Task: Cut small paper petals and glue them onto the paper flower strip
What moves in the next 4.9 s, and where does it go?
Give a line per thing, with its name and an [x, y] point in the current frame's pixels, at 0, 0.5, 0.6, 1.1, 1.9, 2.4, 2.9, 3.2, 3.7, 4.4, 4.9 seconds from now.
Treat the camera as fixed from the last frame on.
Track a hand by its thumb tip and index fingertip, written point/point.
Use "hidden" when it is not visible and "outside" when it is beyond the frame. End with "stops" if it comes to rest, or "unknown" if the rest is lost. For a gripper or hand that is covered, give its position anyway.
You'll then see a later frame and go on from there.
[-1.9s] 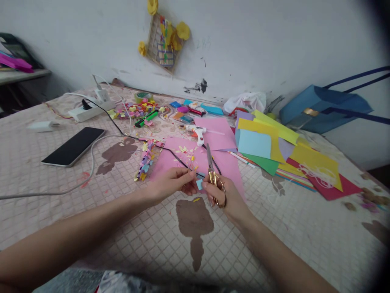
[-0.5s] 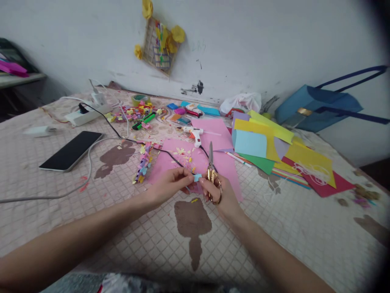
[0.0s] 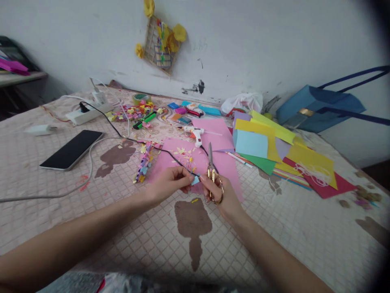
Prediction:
gold-handled scissors: [211, 167] [209, 170] [210, 169] [210, 168] [200, 184] stops
small light blue paper piece: [196, 181] [195, 181] [196, 181] [196, 182] [186, 164] stops
left hand: [196, 179]/[191, 183] [197, 184]/[193, 187] [197, 182]/[193, 187] [197, 183]/[192, 188] [187, 164]/[183, 169] stops
right hand: [201, 178]/[203, 186] [198, 182]/[200, 186] [200, 181]/[201, 186] [201, 179]/[204, 189] [195, 187]/[198, 200] [194, 189]/[201, 201] stops

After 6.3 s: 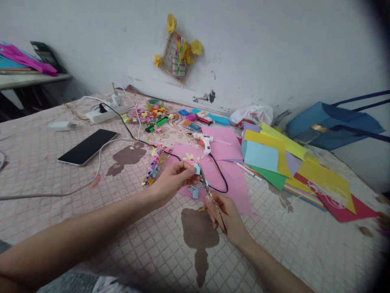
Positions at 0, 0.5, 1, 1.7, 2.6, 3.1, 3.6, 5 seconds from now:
gold-handled scissors: [209, 194] [209, 194] [209, 193] [209, 193] [214, 179] [222, 181] [214, 191] [212, 195]
small light blue paper piece: [197, 169] [197, 169] [197, 170] [197, 170] [196, 193] [206, 194] [201, 177] [198, 172]
left hand: [198, 170]/[193, 173] [198, 169]/[193, 173] [199, 170]/[194, 174] [198, 170]/[194, 174] [208, 197]/[214, 202] [209, 192]/[205, 198] [202, 176]/[198, 180] [199, 171]/[195, 175]
right hand: [205, 195]/[210, 210] [205, 196]/[210, 210] [205, 196]/[209, 210] [203, 196]/[209, 210] [212, 195]/[214, 200] [211, 191]/[212, 197] [210, 192]/[209, 207] [207, 196]/[211, 210]

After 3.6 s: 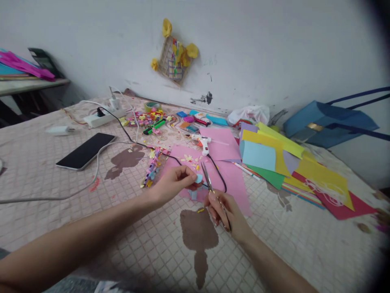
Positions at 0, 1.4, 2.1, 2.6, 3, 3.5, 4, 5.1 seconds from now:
gold-handled scissors: [212, 191] [210, 195] [210, 195] [210, 194] [210, 194] [207, 195] [206, 194] [216, 183]
small light blue paper piece: [199, 178] [196, 174] [195, 173] [194, 173] [195, 172] [195, 172] [194, 170] [201, 185]
left hand: [200, 177]/[196, 181] [196, 172]/[192, 176] [196, 171]/[192, 175] [195, 171]/[191, 174] [196, 171]/[192, 174] [195, 170]/[191, 175] [194, 170]/[192, 174] [202, 182]/[197, 187]
right hand: [208, 193]/[207, 208] [204, 197]/[210, 211] [204, 197]/[210, 211] [204, 198]/[210, 212] [206, 197]/[205, 212] [203, 197]/[204, 211] [201, 196]/[205, 211] [211, 187]/[212, 201]

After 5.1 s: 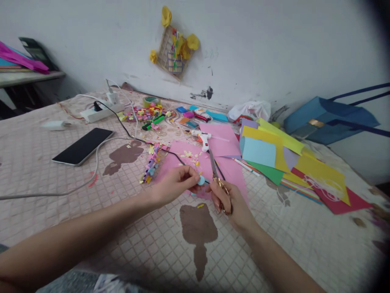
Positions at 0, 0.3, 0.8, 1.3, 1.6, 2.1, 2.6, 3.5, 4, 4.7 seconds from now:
gold-handled scissors: [216, 178] [214, 179] [219, 175] [210, 184] [210, 189] stops
small light blue paper piece: [201, 181] [203, 197] [205, 189] [197, 172] [195, 168] stops
left hand: [202, 178]/[197, 182] [207, 193]/[202, 198] [208, 192]/[203, 193] [199, 172]/[194, 175] [197, 168]/[192, 172] stops
right hand: [210, 183]/[212, 196] [206, 190]/[207, 196] [209, 188]/[211, 193] [209, 187]/[208, 202] [205, 192]/[209, 205] [204, 193]/[208, 206] [204, 193]/[212, 206] [204, 194]/[213, 207] [204, 193]/[209, 206] [204, 192]/[209, 206]

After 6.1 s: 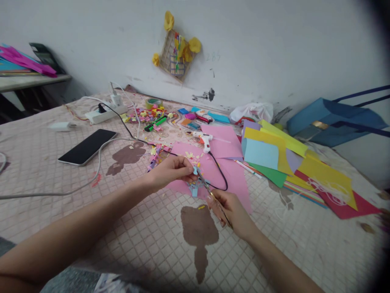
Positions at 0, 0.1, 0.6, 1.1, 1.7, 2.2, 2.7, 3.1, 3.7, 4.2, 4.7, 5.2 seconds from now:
gold-handled scissors: [211, 193] [211, 193] [212, 193] [214, 194] [214, 196] [215, 198] [214, 194] [214, 181] [216, 180] [212, 184] [209, 190] [209, 189]
small light blue paper piece: [195, 170] [195, 170] [194, 170] [192, 174] [192, 178] [192, 178] [193, 177] [204, 184] [205, 190] [201, 175] [196, 167] [196, 166]
left hand: [196, 170]/[191, 172] [196, 170]/[191, 172] [196, 170]/[191, 171] [193, 173]/[189, 174] [193, 178]/[189, 178] [193, 179]/[189, 179] [195, 177]/[190, 177] [205, 184]/[201, 186] [207, 192]/[202, 193] [201, 176]/[197, 179] [196, 167]/[192, 170] [195, 167]/[191, 170]
right hand: [206, 197]/[212, 210] [206, 196]/[212, 210] [207, 196]/[213, 209] [210, 197]/[215, 212] [215, 200]/[217, 215] [214, 201]/[219, 215] [214, 196]/[216, 212] [204, 191]/[206, 195] [207, 190]/[208, 195] [209, 187]/[205, 200] [203, 193]/[210, 207] [204, 193]/[209, 206]

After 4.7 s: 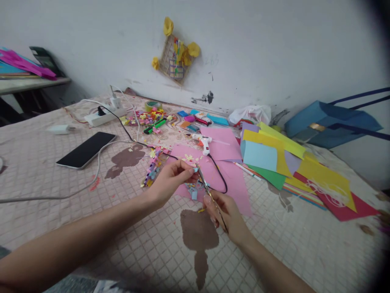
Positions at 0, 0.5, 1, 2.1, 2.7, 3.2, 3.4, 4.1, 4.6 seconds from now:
gold-handled scissors: [209, 193] [208, 192] [211, 191] [220, 177] [215, 184] [213, 184] [212, 184] [214, 183] [216, 184]
small light blue paper piece: [194, 195] [194, 195] [194, 195] [190, 190] [204, 192] stops
left hand: [195, 171]/[192, 173] [195, 170]/[191, 173] [194, 168]/[190, 171] [193, 196]/[194, 195] [205, 195]/[203, 188] [205, 193]/[204, 191] [204, 193]/[201, 194] stops
right hand: [203, 197]/[210, 211] [203, 196]/[209, 209] [206, 193]/[210, 207] [216, 184]/[213, 196] [206, 195]/[207, 199] [204, 195]/[207, 198] [204, 195]/[206, 198] [204, 193]/[207, 199] [205, 191]/[207, 198]

